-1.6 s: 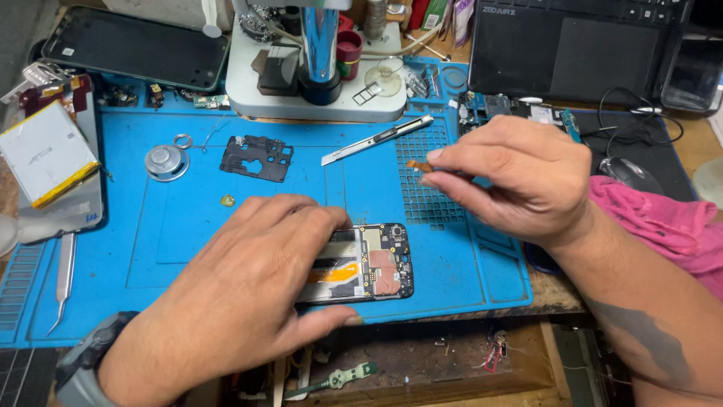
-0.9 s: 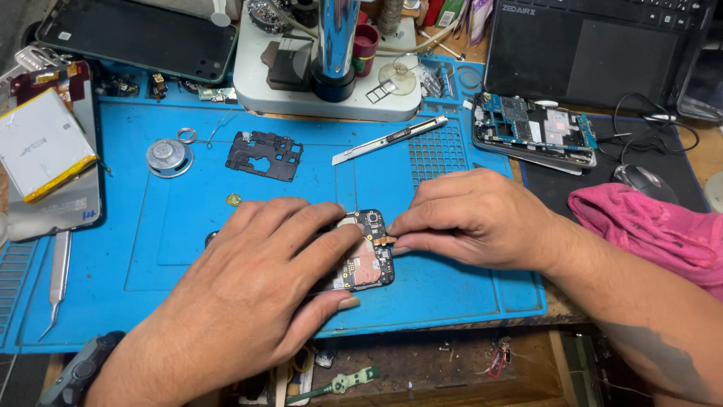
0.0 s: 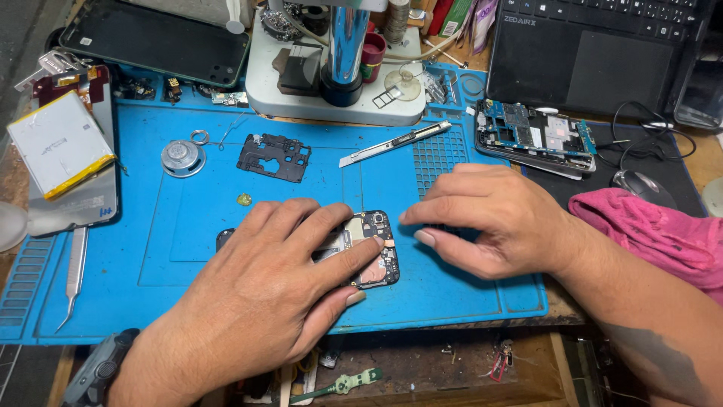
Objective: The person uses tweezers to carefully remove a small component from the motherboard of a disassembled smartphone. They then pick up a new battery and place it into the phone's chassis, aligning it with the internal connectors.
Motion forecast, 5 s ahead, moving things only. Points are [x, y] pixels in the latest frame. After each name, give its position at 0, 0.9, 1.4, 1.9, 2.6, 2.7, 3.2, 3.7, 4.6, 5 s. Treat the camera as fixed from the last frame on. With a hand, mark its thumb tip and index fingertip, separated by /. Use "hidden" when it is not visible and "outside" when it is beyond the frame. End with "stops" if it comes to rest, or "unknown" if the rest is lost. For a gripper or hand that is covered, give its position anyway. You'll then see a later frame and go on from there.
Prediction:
left hand: [356, 299]/[377, 245] [356, 298]/[359, 229] stops
right hand: [423, 238]/[407, 224] [424, 265]/[386, 245] [418, 269]/[384, 243] [409, 268]/[385, 238] [410, 267]/[389, 249] [410, 269]/[389, 249] [407, 273]/[387, 249] [408, 265]/[384, 241] stops

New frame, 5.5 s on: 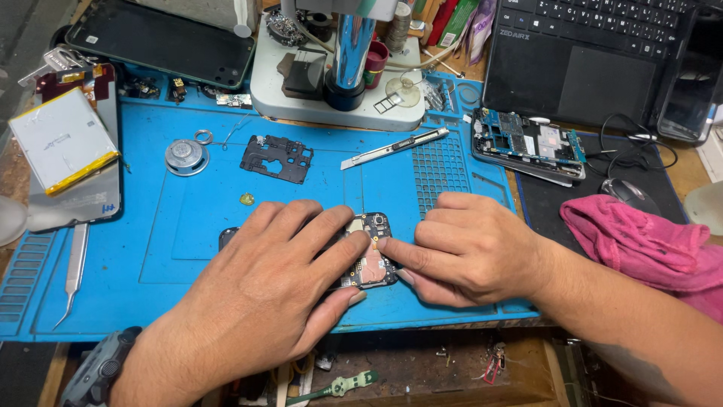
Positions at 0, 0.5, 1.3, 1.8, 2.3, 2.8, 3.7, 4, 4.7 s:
left hand: [357, 298]/[362, 233] [355, 300]/[365, 236] [355, 298]/[366, 237] [356, 298]/[375, 242] [356, 299]/[373, 244] [355, 299]/[371, 244] [357, 299]/[373, 243] [357, 299]/[374, 240] [357, 298]/[355, 228]

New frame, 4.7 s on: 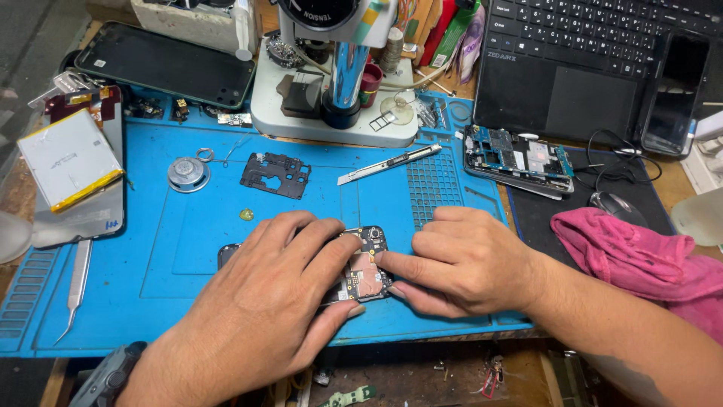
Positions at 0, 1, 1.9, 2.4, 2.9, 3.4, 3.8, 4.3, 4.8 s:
opened smartphone chassis with motherboard: [354, 271] [353, 270] [356, 267] [357, 268] [358, 270] [361, 264] [354, 253] [366, 264] [368, 266]
left hand: [355, 309]/[352, 240] [356, 306]/[355, 239] [354, 302]/[353, 237] [355, 305]/[355, 238] [355, 306]/[353, 236] [355, 300]/[359, 236] [356, 306]/[365, 249] [367, 310]/[356, 271] [370, 311]/[357, 279]
right hand: [399, 288]/[383, 258] [401, 287]/[380, 254] [401, 289]/[383, 254] [398, 305]/[371, 259] [396, 321]/[366, 258] [413, 259]/[403, 217] [416, 232]/[415, 214] [393, 285]/[415, 253] [414, 231]/[400, 225]

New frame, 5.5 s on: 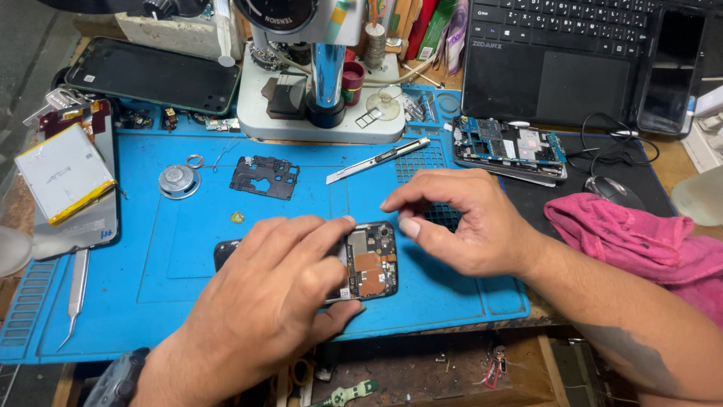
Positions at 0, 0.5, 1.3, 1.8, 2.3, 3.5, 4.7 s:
opened smartphone chassis with motherboard: [352, 263] [306, 272] [344, 271] [327, 267] [335, 270] [357, 260] [370, 259]
pink cloth: [630, 237] [630, 237] [630, 237] [630, 237] [630, 237] [630, 237] [710, 242]
left hand: [357, 306]/[338, 261] [238, 289]/[221, 206] [325, 321]/[319, 252] [305, 335]/[299, 301] [301, 338]/[314, 312] [310, 312]/[305, 253] [322, 304]/[323, 239]
right hand: [409, 226]/[396, 213] [398, 308]/[366, 279] [387, 278]/[371, 235] [367, 349]/[324, 295] [378, 354]/[351, 307] [484, 145]/[494, 131] [695, 255]/[702, 234]

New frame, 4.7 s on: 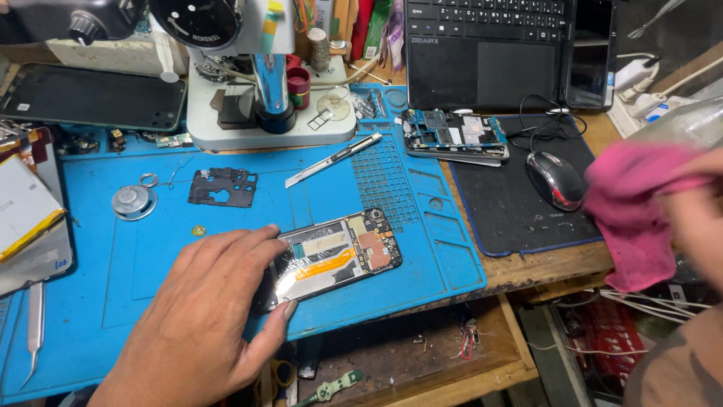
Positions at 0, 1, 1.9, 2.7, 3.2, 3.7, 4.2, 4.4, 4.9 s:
opened smartphone chassis with motherboard: [328, 258] [315, 260] [315, 260] [315, 260] [314, 270] [304, 255] [301, 247] stops
curved metal tweezers: [35, 326] [18, 307] [29, 323] [269, 349] [315, 250] [312, 251] [299, 273] stops
pink cloth: [638, 203] [575, 154] stops
left hand: [284, 307]/[277, 243] [60, 325]/[20, 331] [3, 385]/outside [249, 357]/[226, 347] [269, 335]/[249, 233] [257, 317]/[243, 240] [250, 314]/[246, 253] [251, 313]/[244, 253] [261, 312]/[245, 252]
right hand: [628, 217]/[632, 197] [553, 247]/[564, 228] [531, 282]/[536, 272] [326, 339]/[267, 311] [357, 243]/[326, 226] [351, 246]/[319, 233] [347, 270]/[310, 266] stops

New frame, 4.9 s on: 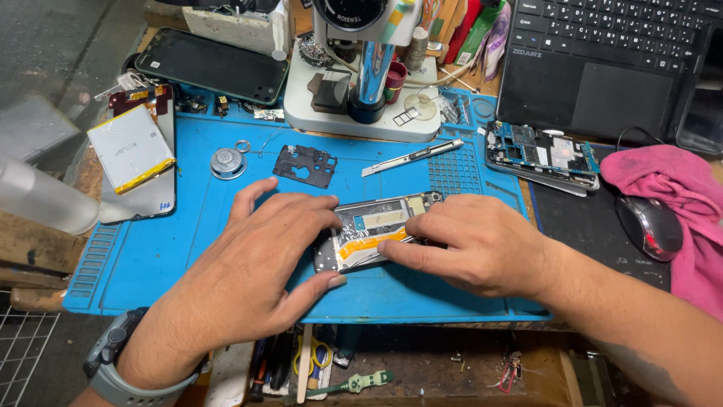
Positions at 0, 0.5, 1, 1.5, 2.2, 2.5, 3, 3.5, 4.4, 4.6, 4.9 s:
opened smartphone chassis with motherboard: [377, 232] [377, 234] [375, 233] [373, 235] [370, 228] [359, 232] [356, 234] [361, 236] [355, 236] stops
curved metal tweezers: [373, 256] [396, 248] [424, 240] [435, 239] [463, 262] [464, 275] [460, 278] [453, 269] [450, 246] [457, 243] [459, 243]
left hand: [338, 283]/[333, 224] [335, 280]/[327, 227] [329, 281]/[316, 236] [322, 281]/[310, 239] [383, 315]/[384, 245] [403, 326]/[407, 246] [401, 328]/[405, 247] [402, 330]/[390, 247] [407, 336]/[390, 276] stops
right hand: [422, 263]/[388, 248] [437, 251]/[409, 237] [464, 247]/[431, 228] [473, 247]/[448, 230] [467, 263]/[448, 246] [467, 277]/[440, 255] [461, 273]/[435, 256] [458, 274]/[442, 243] [457, 251]/[459, 226] [461, 252]/[466, 224] [459, 253]/[468, 224]

